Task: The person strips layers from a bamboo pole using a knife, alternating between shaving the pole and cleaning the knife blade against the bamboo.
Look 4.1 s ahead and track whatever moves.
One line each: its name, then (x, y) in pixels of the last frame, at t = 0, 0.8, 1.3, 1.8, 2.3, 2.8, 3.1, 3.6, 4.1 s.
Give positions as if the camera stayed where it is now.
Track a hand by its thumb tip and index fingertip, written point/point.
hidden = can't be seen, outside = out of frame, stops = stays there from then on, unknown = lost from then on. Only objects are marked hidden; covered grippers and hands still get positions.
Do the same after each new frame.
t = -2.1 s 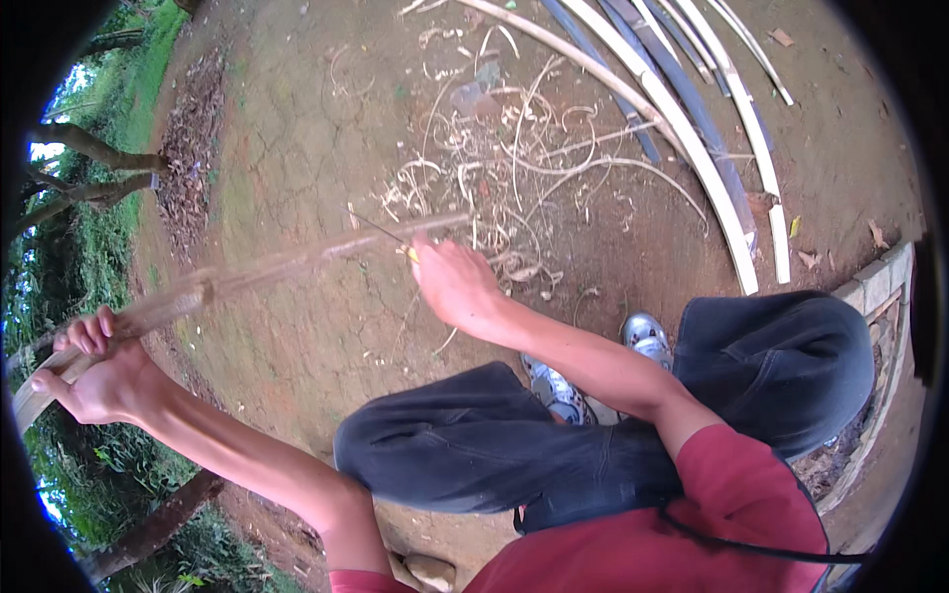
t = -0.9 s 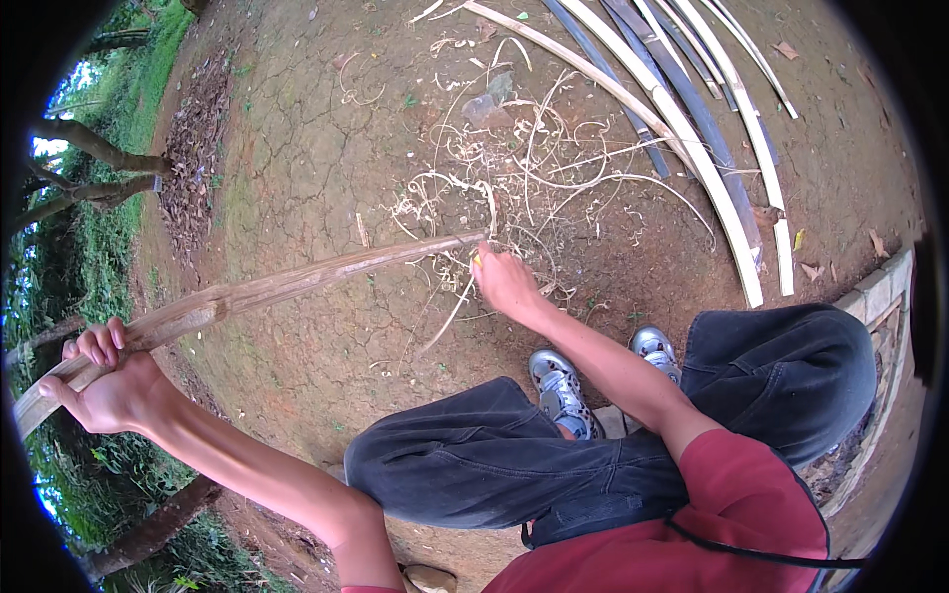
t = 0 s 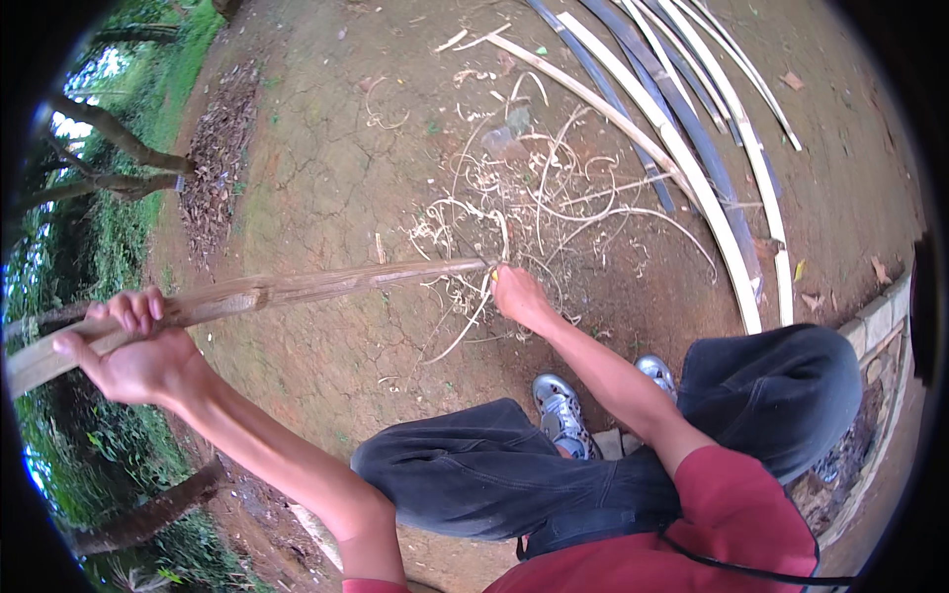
long split bamboo pole: (267, 292) (264, 325) (265, 376) (264, 411) (293, 419) (316, 423) (318, 413) (329, 432) (321, 428)
knife with yellow handle: (491, 270) (440, 274) (393, 330) (348, 378) (366, 376) (465, 313) (396, 349) (442, 328) (472, 313)
left hand: (59, 346)/(103, 311) (58, 368)/(107, 365) (78, 429)/(134, 429) (93, 469)/(150, 460) (105, 492)/(163, 483) (115, 519)/(172, 504) (110, 512)/(166, 499) (124, 535)/(181, 518) (130, 532)/(183, 514)
right hand: (500, 281)/(505, 284) (457, 304)/(462, 289) (432, 352)/(436, 335) (408, 405)/(412, 386) (419, 398)/(429, 384) (491, 340)/(493, 334) (435, 383)/(445, 359) (477, 356)/(475, 334) (493, 336)/(496, 322)

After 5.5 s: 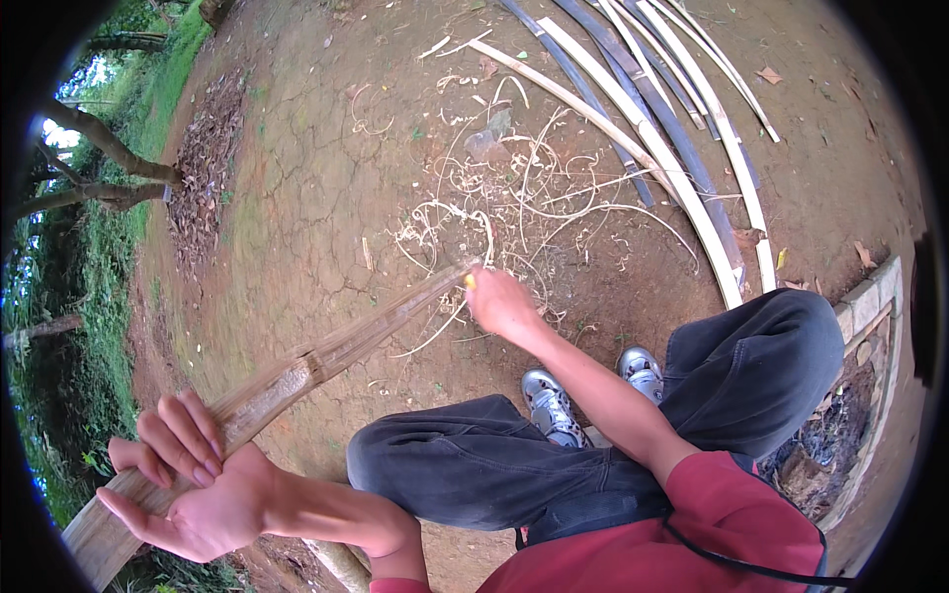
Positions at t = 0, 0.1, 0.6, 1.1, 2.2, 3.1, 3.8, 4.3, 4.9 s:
long split bamboo pole: (297, 375) (299, 375) (288, 382) (288, 378) (281, 371) (278, 373) (285, 380) (285, 384) (298, 388)
knife with yellow handle: (467, 277) (450, 284) (454, 295) (507, 286) (465, 287) (459, 286) (510, 273) (508, 263) (481, 267)
left hand: (106, 483)/(163, 481) (105, 481)/(163, 478) (107, 486)/(161, 483) (101, 478)/(154, 478) (112, 452)/(150, 462) (113, 447)/(147, 454) (121, 464)/(163, 486) (119, 472)/(166, 486) (130, 506)/(181, 511)
right hand: (474, 295)/(479, 287) (466, 298)/(470, 288) (474, 314)/(474, 307) (520, 291)/(516, 285) (474, 299)/(482, 292) (463, 297)/(471, 290) (523, 287)/(523, 276) (515, 274)/(515, 269) (498, 273)/(497, 278)

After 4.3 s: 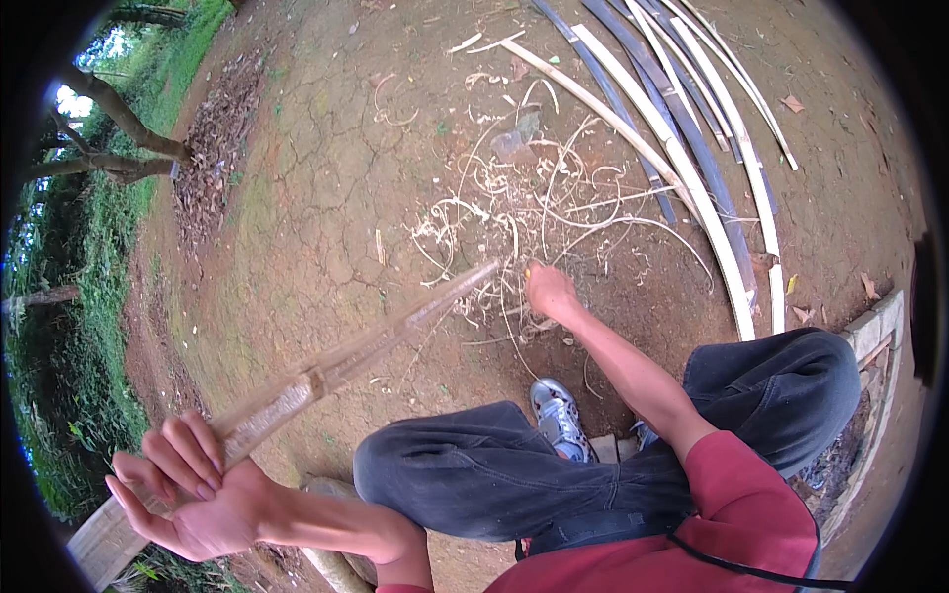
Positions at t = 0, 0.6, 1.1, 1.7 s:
knife with yellow handle: (526, 270) (501, 271) (530, 306) (503, 272)
left hand: (113, 479)/(166, 496) (127, 522)/(184, 527) (121, 520)/(178, 519) (117, 509)/(173, 515)
right hand: (533, 281)/(533, 276) (519, 280)/(516, 284) (549, 311)/(551, 304) (515, 276)/(514, 270)

